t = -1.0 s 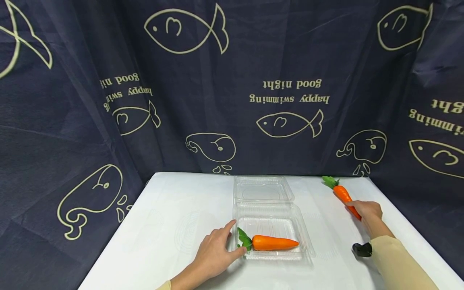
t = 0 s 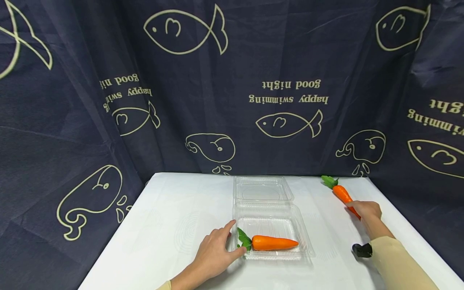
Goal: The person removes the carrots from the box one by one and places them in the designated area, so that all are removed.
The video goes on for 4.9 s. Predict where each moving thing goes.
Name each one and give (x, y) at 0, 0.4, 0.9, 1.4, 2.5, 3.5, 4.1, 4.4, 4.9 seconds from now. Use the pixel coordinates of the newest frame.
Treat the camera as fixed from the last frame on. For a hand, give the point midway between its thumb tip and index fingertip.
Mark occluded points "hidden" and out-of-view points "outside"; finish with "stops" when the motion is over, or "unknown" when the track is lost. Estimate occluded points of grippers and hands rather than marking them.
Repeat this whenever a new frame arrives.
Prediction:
right hand: (358, 209) (358, 208) (360, 206) (361, 206) (344, 199) (316, 202) (303, 207) (298, 209) (290, 213)

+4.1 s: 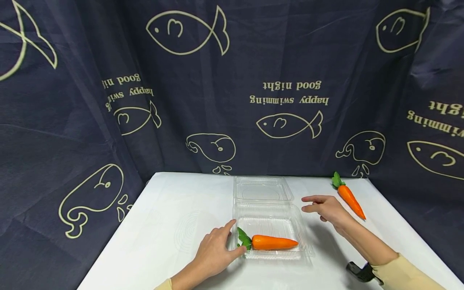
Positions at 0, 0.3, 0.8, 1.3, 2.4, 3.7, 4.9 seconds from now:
right hand: (303, 207) (298, 209) (290, 213) (283, 215) (274, 225) (273, 243) (268, 240)

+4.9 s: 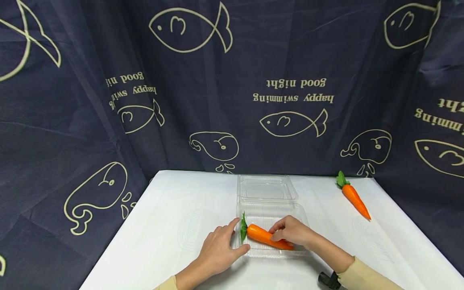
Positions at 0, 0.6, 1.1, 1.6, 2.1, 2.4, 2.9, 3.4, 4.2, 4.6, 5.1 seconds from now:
orange toy carrot with green leaves: (266, 238) (262, 236) (262, 234) (261, 233) (261, 233) (261, 234) (263, 232) (263, 230) (265, 225) (268, 218) (275, 210)
right hand: (271, 240) (270, 241) (270, 240) (269, 241) (269, 242) (269, 242) (270, 240) (271, 238) (272, 232) (275, 225) (283, 219)

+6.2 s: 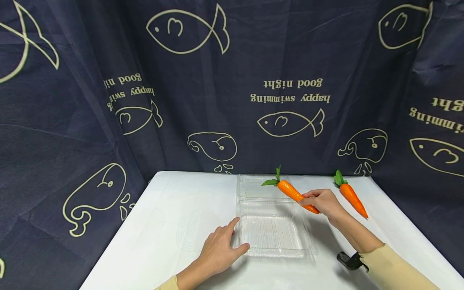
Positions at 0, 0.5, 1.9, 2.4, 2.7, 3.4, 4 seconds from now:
orange toy carrot with green leaves: (294, 194) (305, 191) (319, 195) (319, 198) stops
right hand: (301, 202) (310, 199) (325, 202) (326, 204) stops

